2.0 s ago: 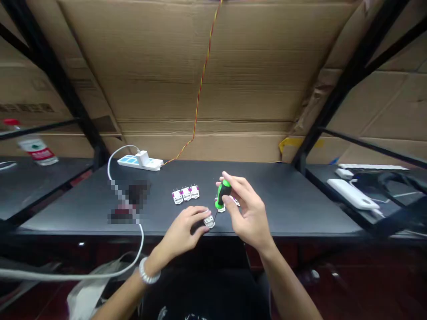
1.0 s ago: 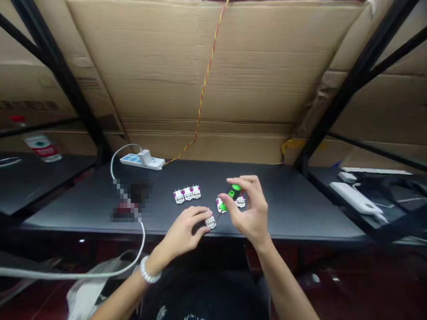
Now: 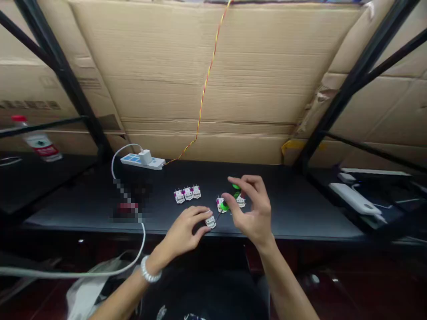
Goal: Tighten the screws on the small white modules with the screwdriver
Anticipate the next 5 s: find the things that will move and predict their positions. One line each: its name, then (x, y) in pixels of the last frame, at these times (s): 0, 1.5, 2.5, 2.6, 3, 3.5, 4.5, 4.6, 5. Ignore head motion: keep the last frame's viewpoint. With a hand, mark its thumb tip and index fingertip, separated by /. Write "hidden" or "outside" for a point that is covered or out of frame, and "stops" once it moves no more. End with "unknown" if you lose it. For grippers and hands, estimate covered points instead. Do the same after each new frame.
right hand: (227, 193)/(227, 178) (230, 196)/(230, 173) (237, 192)/(233, 168) (234, 194)/(230, 169) (228, 198)/(228, 170) (222, 199)/(226, 174) (232, 194)/(230, 170) stops

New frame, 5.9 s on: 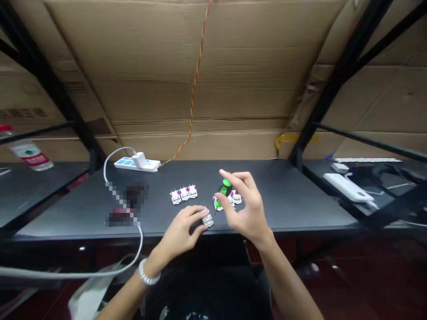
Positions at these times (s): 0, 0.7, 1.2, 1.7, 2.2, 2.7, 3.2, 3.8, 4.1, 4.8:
green and black screwdriver: (223, 192) (223, 192) (224, 189) (226, 188) (225, 189) (224, 190) (225, 190) (245, 182) (249, 181) (253, 181)
left hand: (205, 225)/(211, 214) (205, 225)/(211, 214) (205, 224)/(211, 214) (205, 224)/(211, 213) (205, 224)/(211, 214) (205, 225)/(212, 213) (208, 224)/(210, 214) (205, 219)/(209, 224) (204, 216)/(205, 221) (205, 212)/(207, 213)
right hand: (221, 194)/(220, 171) (218, 195)/(220, 170) (225, 192)/(221, 168) (231, 191)/(225, 164) (222, 193)/(222, 167) (222, 193)/(221, 169) (224, 192)/(222, 166) (244, 184)/(247, 158) (248, 184)/(252, 156) (251, 184)/(255, 155)

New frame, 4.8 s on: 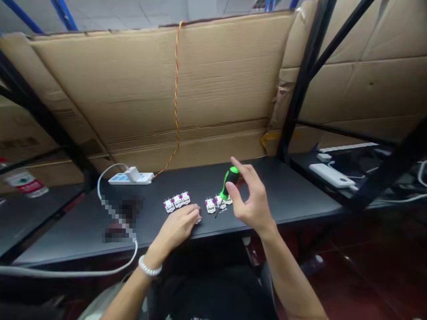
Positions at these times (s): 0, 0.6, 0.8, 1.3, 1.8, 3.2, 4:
green and black screwdriver: (230, 181) (232, 181) (229, 182) (209, 187) (204, 190) (190, 194) (196, 183)
left hand: (198, 217)/(201, 218) (206, 209)/(204, 215) (200, 207)/(203, 207) (195, 220)/(202, 213) (196, 222)/(202, 214) (197, 221)/(200, 214) (198, 213)/(203, 212)
right hand: (228, 184)/(228, 158) (231, 183)/(230, 158) (228, 183)/(228, 159) (207, 190)/(209, 169) (202, 195)/(202, 173) (186, 197)/(184, 185) (196, 181)/(189, 168)

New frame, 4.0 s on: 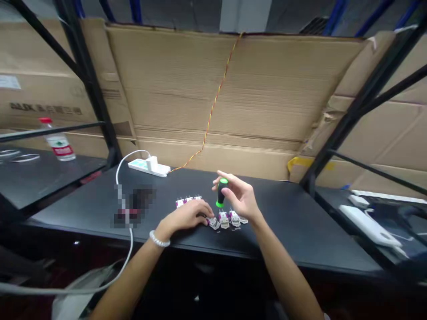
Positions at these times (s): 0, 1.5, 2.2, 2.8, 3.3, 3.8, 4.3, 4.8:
green and black screwdriver: (222, 192) (224, 188) (226, 190) (228, 186) (227, 188) (231, 192) (241, 195) (238, 193)
right hand: (223, 190)/(217, 174) (221, 189)/(218, 174) (227, 190)/(219, 175) (233, 183)/(224, 169) (235, 185)/(223, 169) (227, 188)/(226, 173) (237, 194)/(243, 179) (241, 195)/(243, 175)

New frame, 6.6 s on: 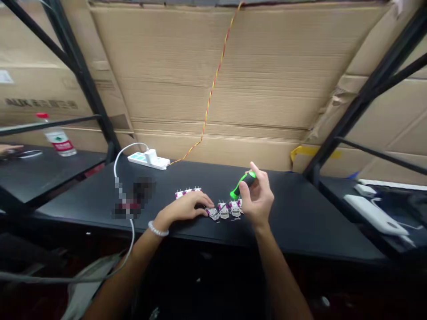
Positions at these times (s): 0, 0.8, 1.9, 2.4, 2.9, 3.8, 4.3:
green and black screwdriver: (243, 185) (255, 183) (255, 183) (260, 183) stops
left hand: (209, 214)/(216, 212) (214, 221)/(213, 224) (213, 214)/(213, 220) (216, 213)/(217, 219) (213, 222)/(219, 222) (217, 217)/(219, 221) (218, 217)/(223, 215)
right hand: (241, 182)/(249, 163) (253, 179)/(263, 163) (255, 180)/(264, 163) (260, 179)/(270, 164) stops

